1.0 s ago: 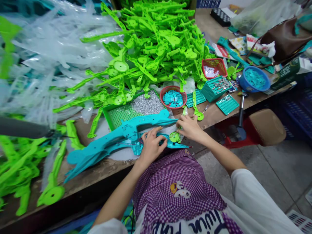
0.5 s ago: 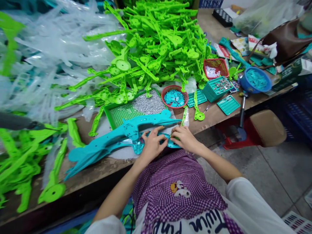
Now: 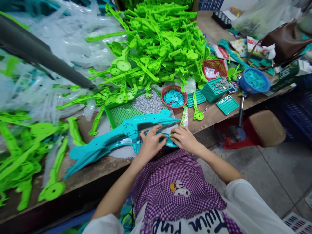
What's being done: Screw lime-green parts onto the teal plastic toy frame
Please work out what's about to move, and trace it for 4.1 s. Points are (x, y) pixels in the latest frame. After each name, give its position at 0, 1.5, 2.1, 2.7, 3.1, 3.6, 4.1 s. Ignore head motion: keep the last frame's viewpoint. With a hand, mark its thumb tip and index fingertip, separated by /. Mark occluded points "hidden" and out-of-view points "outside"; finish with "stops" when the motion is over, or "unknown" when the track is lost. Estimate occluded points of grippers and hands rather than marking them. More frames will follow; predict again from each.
teal plastic toy frame: (127, 141) (124, 139) (122, 140) (133, 145) (134, 147) stops
left hand: (165, 137)/(166, 139) (162, 135)/(161, 137) (162, 135)/(162, 137) (160, 133)/(160, 138) (157, 131)/(158, 135) (153, 134)/(158, 137) (154, 132)/(159, 135)
right hand: (170, 139)/(170, 139) (168, 143)/(165, 140) (165, 139)/(165, 140) stops

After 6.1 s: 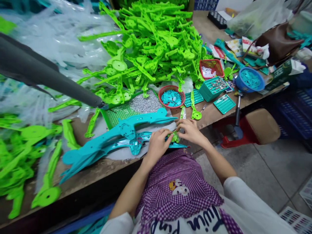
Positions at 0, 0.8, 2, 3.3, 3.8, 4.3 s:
lime-green plastic arm with round disc: (178, 128) (179, 126) (181, 122) stops
teal plastic toy frame: (125, 144) (125, 144) (125, 144) (117, 142) (114, 143) (116, 145)
left hand: (172, 136)/(173, 135) (173, 134)/(173, 136) (173, 134)/(171, 134) (152, 133)/(155, 134) (150, 135)/(149, 137) (152, 134)/(151, 136)
right hand: (177, 133)/(176, 133) (177, 130)/(175, 131) (178, 133)/(176, 128) (174, 136)/(173, 136) (167, 143)/(163, 141) (165, 142)/(163, 141)

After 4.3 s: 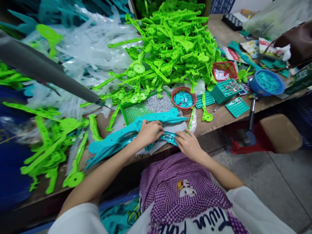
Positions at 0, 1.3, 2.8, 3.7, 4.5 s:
right hand: (176, 141)/(173, 140) (174, 143)/(171, 138) (191, 121)/(185, 115) (176, 141)/(174, 140) (176, 141)/(173, 140)

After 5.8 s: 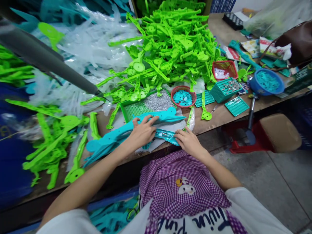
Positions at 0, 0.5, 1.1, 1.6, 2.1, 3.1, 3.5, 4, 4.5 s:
teal plastic toy frame: (128, 138) (129, 138) (129, 138) (135, 136) (135, 136) (135, 136) (141, 136) (138, 137) (137, 138)
left hand: (154, 131)/(154, 136) (153, 132)/(154, 136) (153, 131)/(154, 136) (153, 143)/(156, 142) (159, 121)/(160, 118) (171, 136)/(182, 132) (170, 138)/(172, 136) (166, 135)/(168, 130) (168, 135)/(171, 133)
right hand: (175, 139)/(173, 138) (175, 138)/(172, 138) (176, 139)/(172, 136) (189, 135)/(184, 132) (187, 137)/(182, 130) (191, 129)/(188, 122) (188, 132)/(183, 130) (172, 136)/(171, 136) (172, 135)/(172, 137)

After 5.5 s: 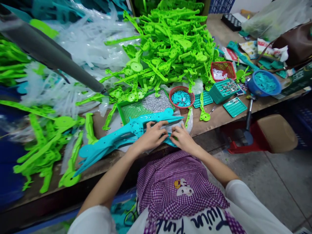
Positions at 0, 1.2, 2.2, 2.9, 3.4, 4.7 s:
lime-green plastic arm with round disc: (188, 122) (187, 122) (188, 122) (186, 124) (187, 124) (195, 121)
teal plastic toy frame: (133, 140) (126, 140) (139, 147) (133, 139) stops
left hand: (167, 135)/(166, 137) (160, 134)/(167, 136) (159, 135)/(165, 138) (162, 137)/(172, 135) (163, 153)/(170, 147) (157, 151)/(159, 144)
right hand: (169, 138)/(170, 139) (170, 138)/(169, 140) (169, 136)/(169, 136) (193, 129)/(190, 125) (177, 143)/(175, 135) (199, 119)/(201, 114)

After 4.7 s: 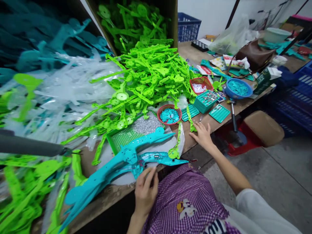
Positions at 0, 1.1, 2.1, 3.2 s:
lime-green plastic arm with round disc: (191, 120) (185, 137) (178, 139) (178, 142)
left hand: (153, 174)/(154, 166) (182, 152)/(179, 145) (176, 147)/(176, 145) (175, 151)/(175, 146)
right hand: (190, 131)/(191, 125) (195, 148)/(198, 134) (180, 128)/(178, 124) (180, 128)/(177, 122)

